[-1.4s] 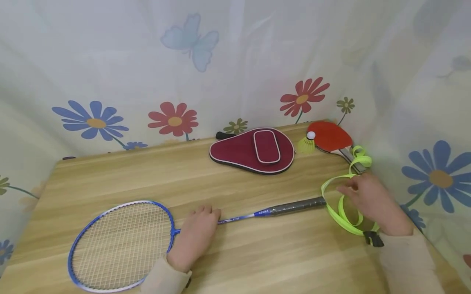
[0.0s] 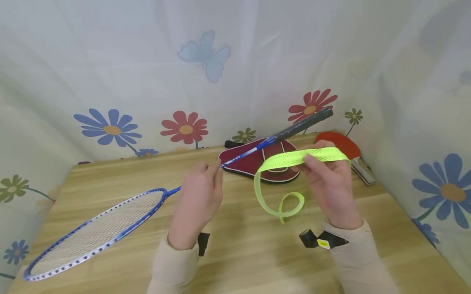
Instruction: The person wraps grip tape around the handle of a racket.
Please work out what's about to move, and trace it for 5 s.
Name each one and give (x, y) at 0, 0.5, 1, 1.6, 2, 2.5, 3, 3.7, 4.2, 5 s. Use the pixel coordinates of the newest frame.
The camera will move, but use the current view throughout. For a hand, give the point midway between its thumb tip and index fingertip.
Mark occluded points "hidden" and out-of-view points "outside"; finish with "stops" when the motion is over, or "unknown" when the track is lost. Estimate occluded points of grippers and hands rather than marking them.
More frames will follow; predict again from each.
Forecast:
blue badminton racket: (202, 176) (197, 173) (170, 169) (169, 171) (174, 173) (177, 171) (170, 165) (171, 164) (178, 166) (180, 182)
neon yellow grip tape: (294, 158) (282, 150) (289, 166) (310, 210) (293, 223) (278, 215) (262, 219) (259, 213) stops
left hand: (220, 165) (214, 164) (181, 157) (188, 173) (197, 166) (199, 164) (195, 156) (194, 154) (201, 160) (230, 159)
right hand: (302, 154) (308, 145) (395, 137) (414, 138) (328, 144) (271, 158) (251, 155) (245, 154) (242, 146) (241, 158)

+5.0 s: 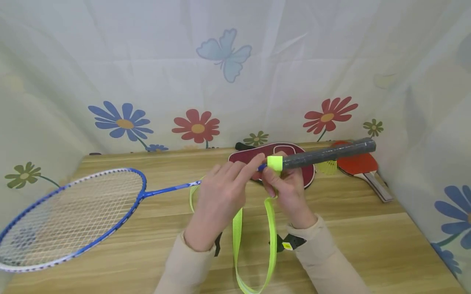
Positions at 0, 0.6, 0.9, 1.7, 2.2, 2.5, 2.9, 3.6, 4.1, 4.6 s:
blue badminton racket: (190, 185) (186, 190) (185, 191) (178, 191) (181, 192) (176, 193) (175, 191) (177, 198) (174, 190) (174, 195)
left hand: (245, 166) (248, 168) (244, 166) (234, 169) (243, 172) (245, 170) (244, 170) (248, 175) (247, 173) (248, 177)
right hand: (258, 166) (249, 171) (249, 170) (248, 168) (250, 170) (252, 169) (250, 172) (252, 171) stops

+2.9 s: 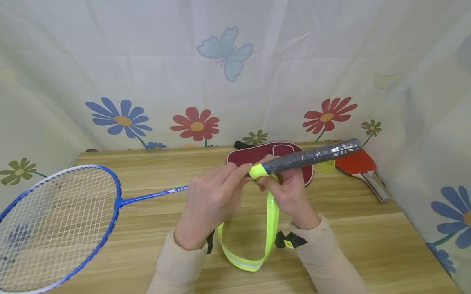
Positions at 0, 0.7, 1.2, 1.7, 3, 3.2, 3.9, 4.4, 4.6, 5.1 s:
blue badminton racket: (175, 190) (178, 197) (174, 190) (175, 194) (177, 191) (187, 163) (168, 180) (164, 184) (164, 182) (160, 175)
neon yellow grip tape: (272, 220) (269, 220) (270, 219) (269, 219) (268, 219) (271, 211) (270, 201) (273, 194) (271, 190) (264, 166)
left hand: (246, 170) (250, 174) (248, 173) (249, 177) (251, 176) (256, 193) (254, 159) (250, 155) (249, 156) (248, 160)
right hand: (251, 172) (253, 171) (254, 171) (255, 170) (260, 170) (269, 162) (256, 165) (253, 167) (254, 167) (261, 167)

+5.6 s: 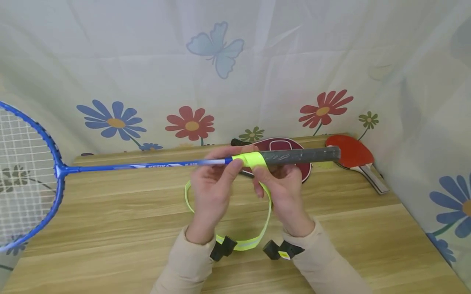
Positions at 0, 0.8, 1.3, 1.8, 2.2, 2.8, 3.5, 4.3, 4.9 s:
blue badminton racket: (147, 166) (141, 187) (145, 180) (147, 180) (141, 189) (144, 181) (154, 183) (141, 200) (126, 200)
neon yellow grip tape: (252, 161) (248, 160) (252, 164) (253, 160) (250, 157) (259, 165) (264, 168) (258, 163) (244, 156)
left hand: (238, 155) (233, 156) (233, 154) (230, 161) (228, 158) (236, 164) (239, 165) (241, 166) (227, 156)
right hand: (251, 165) (243, 166) (253, 167) (252, 169) (251, 171) (254, 167) (259, 164) (261, 171) (251, 177)

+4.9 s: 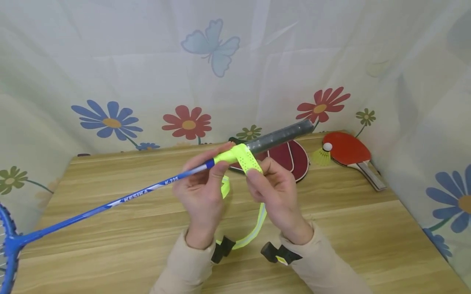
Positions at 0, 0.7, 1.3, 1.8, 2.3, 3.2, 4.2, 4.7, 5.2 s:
blue badminton racket: (120, 201) (130, 186) (135, 180) (129, 173) (133, 179) (135, 182) (130, 183) (120, 189) (114, 193)
neon yellow grip tape: (239, 155) (248, 164) (255, 163) (246, 162) (250, 163) (253, 163) (252, 168) (246, 163) (240, 161)
left hand: (222, 155) (229, 158) (237, 158) (227, 157) (230, 163) (233, 159) (231, 163) (228, 159) (223, 159)
right hand: (247, 176) (249, 163) (258, 166) (248, 167) (251, 160) (253, 165) (251, 167) stops

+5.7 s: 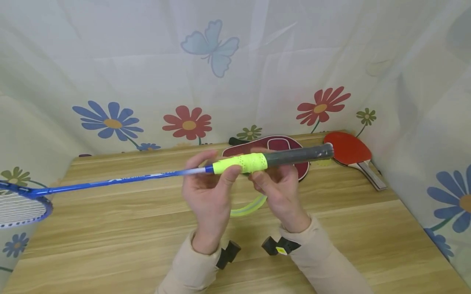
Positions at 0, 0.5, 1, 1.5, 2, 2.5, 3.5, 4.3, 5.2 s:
blue badminton racket: (118, 180) (123, 182) (117, 178) (122, 182) (118, 181) (122, 175) (119, 196) (116, 216) (110, 218)
neon yellow grip tape: (241, 163) (246, 163) (242, 164) (246, 166) (244, 166) (247, 166) (246, 162) (248, 174) (237, 172)
left hand: (225, 160) (233, 158) (227, 159) (230, 164) (227, 164) (233, 162) (234, 161) (243, 165) (232, 158)
right hand: (248, 162) (255, 166) (249, 166) (252, 166) (248, 167) (254, 165) (251, 158) (260, 171) (249, 170)

